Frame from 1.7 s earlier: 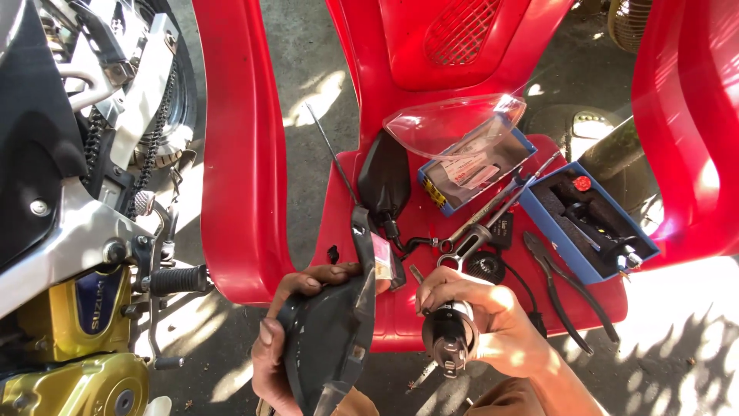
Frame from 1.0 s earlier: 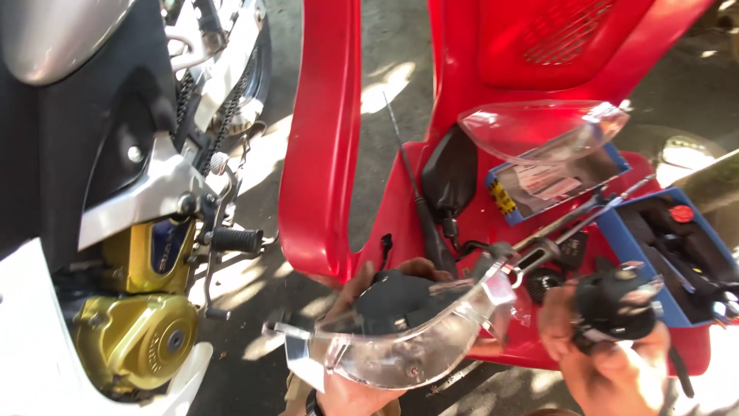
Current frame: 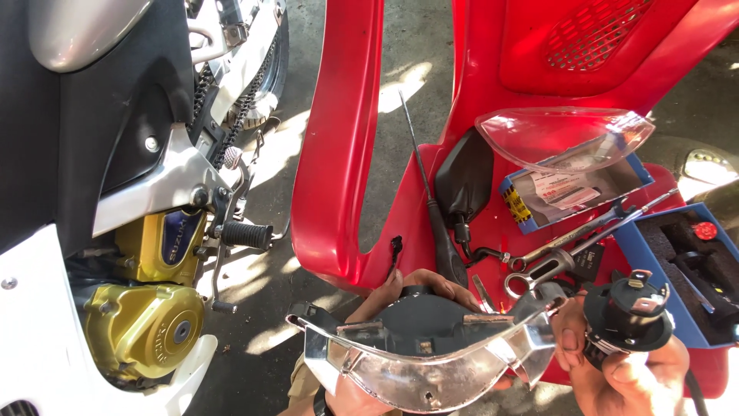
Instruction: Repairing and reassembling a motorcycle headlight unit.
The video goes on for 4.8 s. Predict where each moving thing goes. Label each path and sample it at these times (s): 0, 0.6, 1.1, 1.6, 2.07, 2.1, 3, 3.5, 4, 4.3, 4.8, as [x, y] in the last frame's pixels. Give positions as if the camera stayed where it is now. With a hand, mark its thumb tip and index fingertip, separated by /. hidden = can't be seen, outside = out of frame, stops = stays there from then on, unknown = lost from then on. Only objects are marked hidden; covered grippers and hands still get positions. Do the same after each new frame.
black headlight housing with chrome reflector: [425, 347] [416, 331] [416, 313] [435, 294] [476, 266] [474, 266] [475, 265] [480, 263] [496, 256] [490, 247] [490, 247]
black LED headlight bulb with metal prongs: [626, 318] [611, 314] [599, 305] [596, 311] [600, 317] [596, 317] [552, 312] [545, 310] [538, 305] [510, 318] [504, 346]
left hand: [389, 269]/[435, 287] [393, 268]/[445, 283] [380, 255]/[436, 256] [380, 277]/[412, 240] [495, 290]/[468, 236] [494, 287]/[468, 233] [489, 298]/[476, 237] [482, 300]/[475, 235] [481, 304]/[481, 262] [506, 352]/[499, 283] [504, 363]/[503, 309]
right hand: [627, 364]/[594, 295] [627, 364]/[579, 323] [605, 348]/[576, 309] [574, 345]/[595, 293] [576, 347]/[605, 293] [572, 347]/[604, 292] [527, 339]/[562, 285] [519, 340]/[557, 286] [511, 331]/[548, 277] [483, 336]/[520, 286] [480, 332]/[508, 287]

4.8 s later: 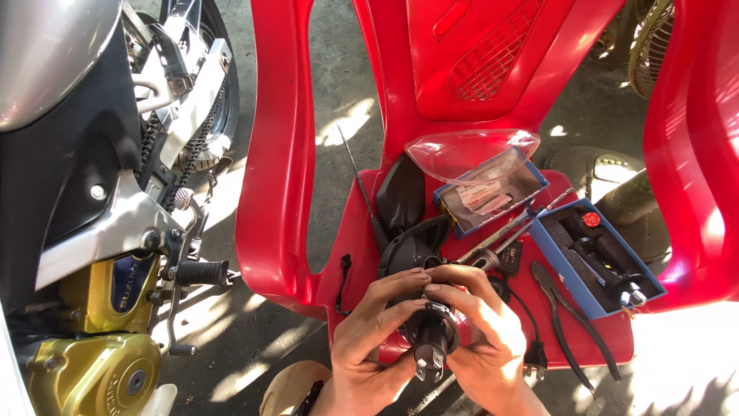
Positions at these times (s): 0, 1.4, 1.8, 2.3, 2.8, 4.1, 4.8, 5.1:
black LED headlight bulb with metal prongs: [432, 335] [432, 339] [432, 339] [432, 339] [423, 320] [381, 281] [366, 291] [348, 295]
left hand: [435, 351]/[425, 302] [440, 355]/[427, 304] [440, 356]/[425, 305] [439, 357]/[426, 305] [432, 361]/[414, 288] [344, 277]/[392, 274] [347, 295]/[371, 267] [340, 304]/[356, 267]
right hand: [414, 328]/[430, 284] [416, 329]/[427, 286] [414, 330]/[427, 286] [414, 334]/[427, 288] [408, 353]/[422, 289] [454, 322]/[457, 293] outside outside

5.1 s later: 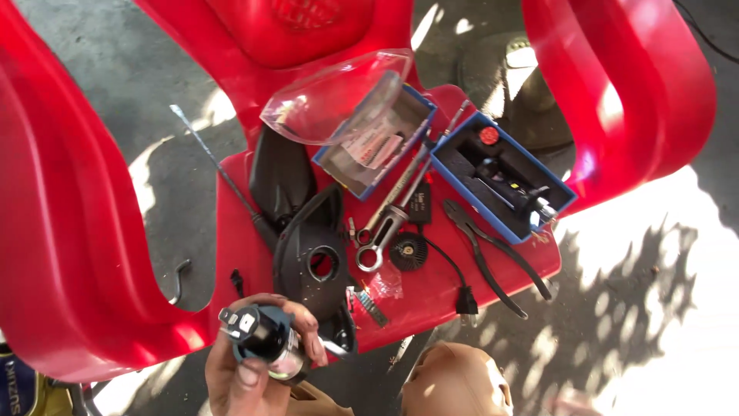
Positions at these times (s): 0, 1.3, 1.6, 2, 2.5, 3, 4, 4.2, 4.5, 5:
black LED headlight bulb with metal prongs: [266, 339] [364, 345] [365, 346] [353, 358] [359, 352] [367, 342] [385, 340] [387, 340] [393, 345] [406, 343]
dark-handled cutting pliers: [485, 246] [610, 356] [570, 358] [453, 365] [477, 349] [425, 353] [432, 349] [434, 350] [439, 356] [446, 356]
left hand: [246, 364]/[278, 295] [362, 405]/[370, 302] [368, 392]/[363, 293] [361, 413]/[349, 306] [378, 402]/[351, 305] [385, 386]/[358, 296] [400, 378]/[377, 290] [401, 378]/[376, 290] [399, 381]/[381, 301] [418, 370]/[395, 295]
right hand: [561, 397]/[570, 384] [632, 375]/[615, 355] unknown

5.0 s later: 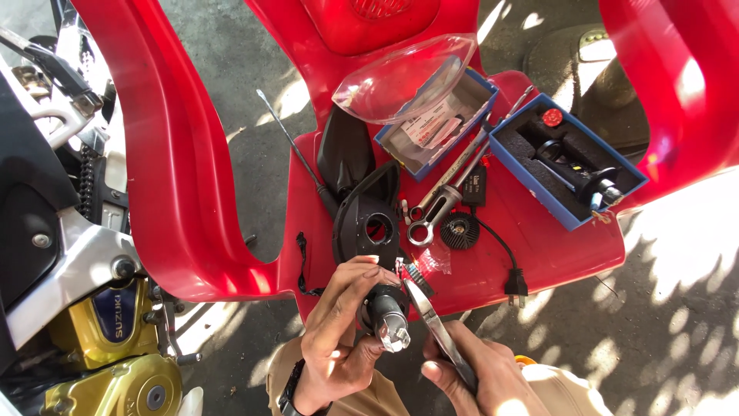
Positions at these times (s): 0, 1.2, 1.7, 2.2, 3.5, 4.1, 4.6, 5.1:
black LED headlight bulb with metal prongs: [386, 313] [363, 316] [371, 318] [373, 316] [377, 316] [377, 316] [382, 318] [373, 323]
dark-handled cutting pliers: [438, 332] [433, 333] [429, 332] [427, 330] [428, 329] [425, 329] [427, 330] [456, 288]
left hand: [398, 340]/[376, 268] [373, 328]/[346, 287] [385, 322]/[353, 292] [386, 319]/[355, 291] [386, 318]/[357, 292] [379, 315]/[356, 290] [381, 322]/[362, 290] [366, 332]/[354, 300]
right hand: [426, 365]/[435, 348] [438, 377]/[419, 329] [430, 377]/[412, 333] [431, 376]/[416, 321] [424, 363]/[409, 343] [428, 365]/[411, 341] [415, 357]/[423, 354] [454, 322]/[426, 287]

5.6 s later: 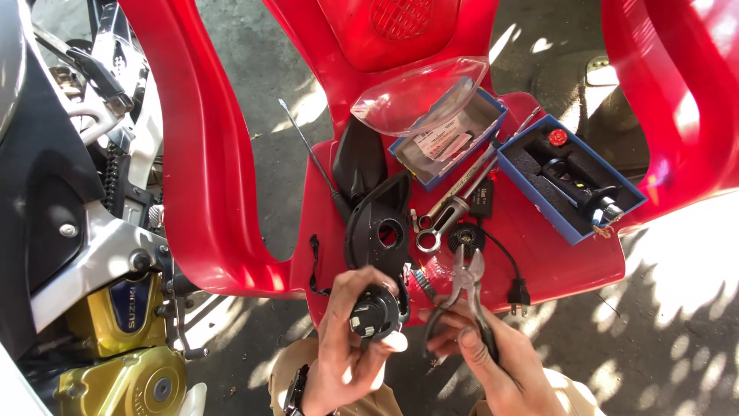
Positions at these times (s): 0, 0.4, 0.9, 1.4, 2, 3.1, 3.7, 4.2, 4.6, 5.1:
black LED headlight bulb with metal prongs: [374, 317] [383, 310] [398, 311] [403, 313] [404, 320] [387, 313] [400, 316] [404, 317] [408, 318] [402, 305]
dark-handled cutting pliers: [465, 300] [447, 321] [439, 333] [442, 332] [440, 337] [443, 335] [442, 336] [440, 333] [440, 335] [459, 325]
left hand: [399, 332]/[366, 273] [395, 327]/[378, 285] [399, 319]/[389, 294] [408, 327]/[394, 299] [410, 326]/[401, 309] [391, 322]/[387, 279] [397, 330]/[383, 292] [407, 328]/[387, 295] [403, 333]/[388, 297] [401, 324]/[394, 274]
right hand: [463, 327]/[447, 306] [449, 356]/[427, 314] [441, 364]/[426, 322] [442, 361]/[427, 326] [431, 370]/[434, 336] [446, 373]/[429, 330] [440, 371]/[426, 330] [437, 369]/[434, 325] [435, 371]/[439, 330] [470, 357]/[446, 327]

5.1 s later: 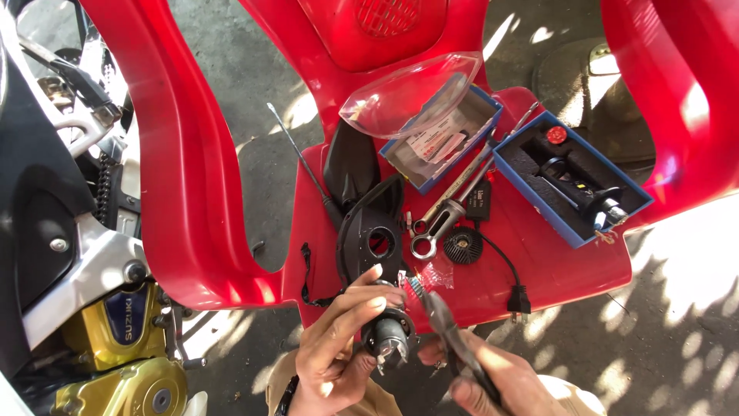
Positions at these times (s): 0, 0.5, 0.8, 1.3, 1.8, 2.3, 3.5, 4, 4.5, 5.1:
black LED headlight bulb with metal prongs: [387, 333] [383, 326] [381, 328] [383, 327] [381, 334] [365, 337] [369, 336] [377, 334] [372, 326] [350, 301]
dark-handled cutting pliers: [454, 343] [447, 365] [446, 366] [447, 364] [457, 341] [456, 334] [440, 373] [442, 371] [484, 336] [506, 244]
left hand: [387, 352]/[378, 299] [380, 342]/[374, 287] [379, 343]/[373, 287] [378, 339]/[374, 284] [375, 347]/[369, 297] [374, 350]/[347, 308] [382, 363]/[360, 315] [386, 359]/[365, 313] [385, 348]/[357, 301] [330, 313]/[355, 265]
right hand: [465, 381]/[442, 343] [444, 403]/[434, 367] [444, 398]/[442, 385] [443, 406]/[442, 381] [444, 369]/[446, 354] [450, 372]/[440, 334] [433, 409]/[432, 360] [433, 411]/[431, 372] [461, 385]/[464, 355] [511, 281]/[523, 250]

